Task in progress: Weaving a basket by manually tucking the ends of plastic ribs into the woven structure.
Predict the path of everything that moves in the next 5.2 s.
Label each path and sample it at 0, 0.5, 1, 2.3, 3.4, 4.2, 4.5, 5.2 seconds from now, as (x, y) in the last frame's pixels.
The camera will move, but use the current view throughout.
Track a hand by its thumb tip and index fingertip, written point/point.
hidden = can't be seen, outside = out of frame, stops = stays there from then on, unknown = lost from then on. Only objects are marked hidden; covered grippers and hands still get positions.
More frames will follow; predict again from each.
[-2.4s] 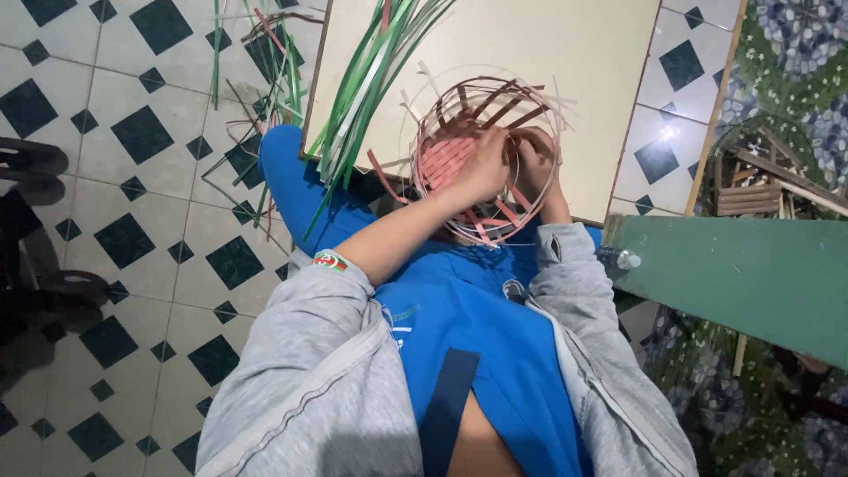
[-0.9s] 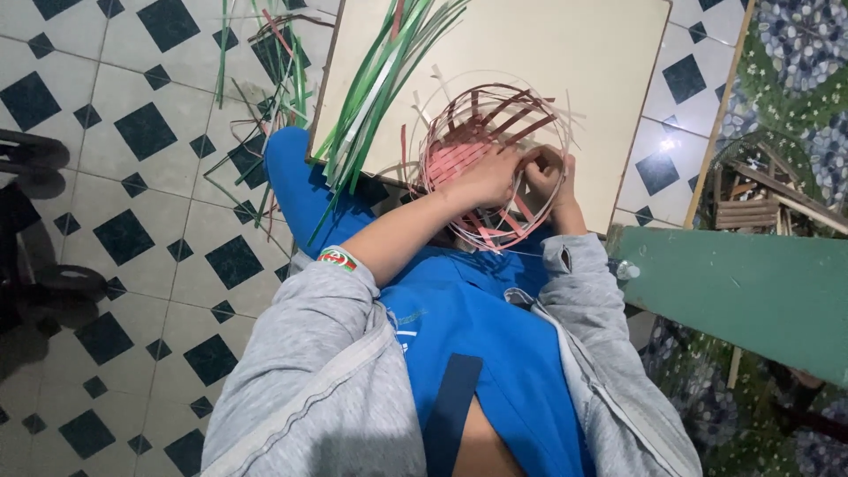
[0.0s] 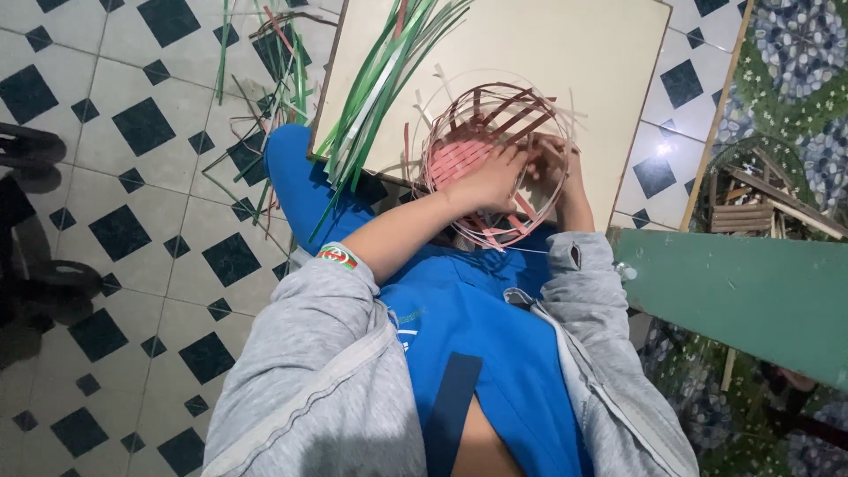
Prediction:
pink woven plastic basket: (496, 163) (491, 166) (518, 150) (528, 118) (528, 130) stops
left hand: (514, 213)/(526, 155) (494, 220)/(493, 163) (492, 195)/(536, 154) (497, 145)/(528, 131) (540, 187)/(532, 147) (529, 191)/(533, 151) (535, 192)/(536, 149) (531, 195)/(541, 157)
right hand: (537, 137)/(533, 138) (533, 142)/(528, 143) (559, 157)/(555, 152) (570, 156)/(556, 152) (565, 173)/(557, 180) (550, 175)/(544, 177) (555, 179)/(550, 180) (541, 179)/(533, 187)

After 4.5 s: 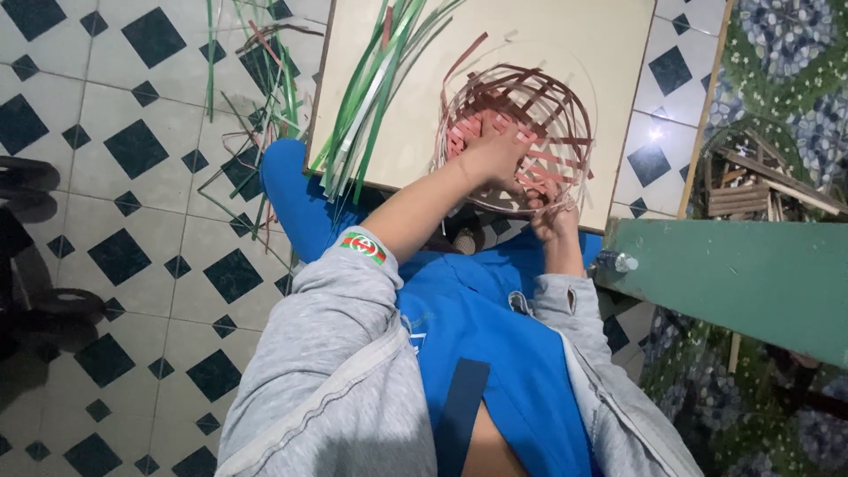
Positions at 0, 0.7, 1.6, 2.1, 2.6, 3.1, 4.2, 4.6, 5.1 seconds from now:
left hand: (528, 196)/(526, 153) (524, 199)/(531, 160) (508, 188)/(517, 173) (503, 191)/(514, 175) (503, 192)/(517, 176) (502, 191)/(516, 175) (507, 188)/(535, 167) (497, 199)/(536, 169) (501, 194)/(538, 170)
right hand: (547, 180)/(542, 182) (533, 182)/(525, 191) (552, 186)/(537, 193) (556, 183)/(557, 188) (533, 192)/(532, 194) (541, 184)/(534, 193) (598, 288)/(573, 265) (580, 199)/(555, 173) (569, 208)/(550, 180)

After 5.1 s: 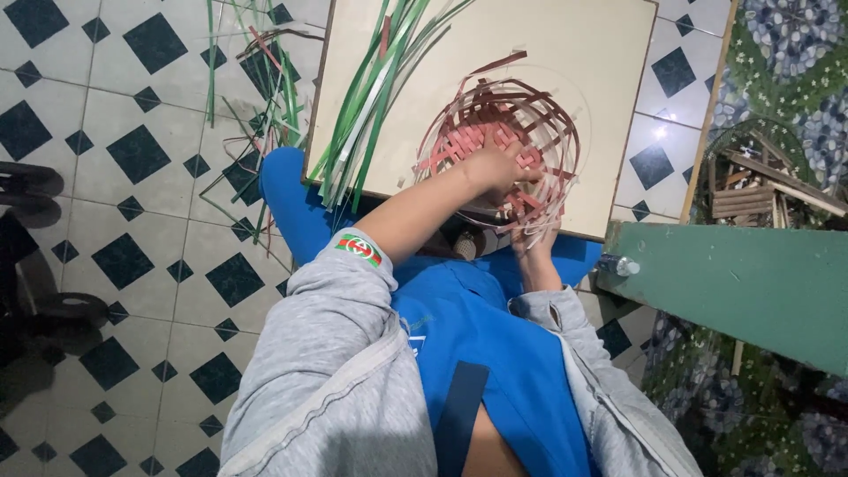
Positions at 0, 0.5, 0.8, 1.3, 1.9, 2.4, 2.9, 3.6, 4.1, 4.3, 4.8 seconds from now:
left hand: (499, 200)/(537, 176) (499, 207)/(534, 179) (496, 198)/(538, 174) (491, 204)/(533, 178) (502, 205)/(543, 177) (488, 202)/(547, 177) (494, 223)/(521, 191) (486, 203)/(541, 184) (498, 205)/(538, 183) (502, 205)/(539, 181) (494, 199)/(540, 175)
right hand: (569, 213)/(550, 185) (558, 200)/(548, 185) (548, 190)/(545, 178) (546, 177)/(545, 182) (544, 187)/(542, 182) (543, 189)/(539, 186) (545, 190)/(541, 188) (548, 187)/(542, 187) (550, 186)/(543, 188) (550, 184)/(544, 187) (560, 178)/(553, 182)

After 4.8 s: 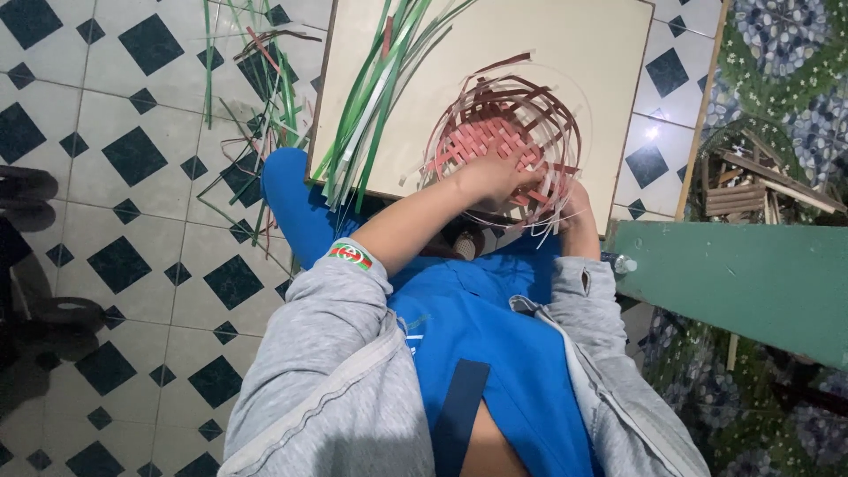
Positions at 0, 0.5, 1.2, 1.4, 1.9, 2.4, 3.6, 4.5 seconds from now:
left hand: (496, 198)/(541, 174) (496, 215)/(537, 177) (502, 204)/(530, 188) (507, 206)/(528, 190) (488, 207)/(523, 189) (514, 210)/(529, 192) (522, 182)/(534, 170) (519, 181)/(531, 171)
right hand: (559, 177)/(552, 182) (563, 176)/(557, 182) (575, 162)/(582, 156) (568, 160)/(569, 156) (548, 167)/(549, 163) (548, 169)/(555, 159) (542, 212)/(545, 203) (570, 208)/(578, 198)

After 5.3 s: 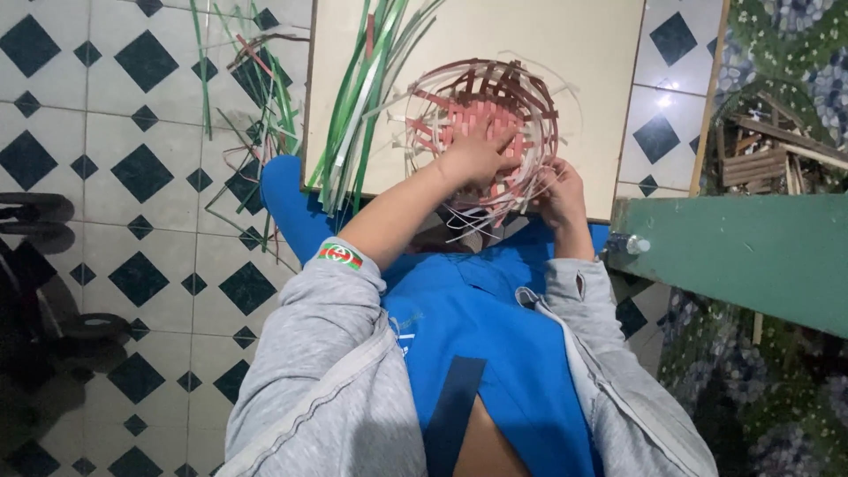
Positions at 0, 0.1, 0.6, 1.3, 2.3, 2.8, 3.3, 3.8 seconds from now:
left hand: (485, 182)/(517, 164) (489, 185)/(519, 164) (509, 188)/(527, 176) (503, 193)/(526, 171) (496, 200)/(535, 163) (498, 196)/(533, 163) (502, 188)/(532, 159) (492, 192)/(538, 158)
right hand: (534, 170)/(541, 163) (536, 169)/(544, 163) (548, 172)/(553, 170) (528, 175)/(537, 174) (522, 181)/(532, 180) (520, 180)/(530, 180) (524, 175)/(533, 176) (532, 179)/(536, 170)

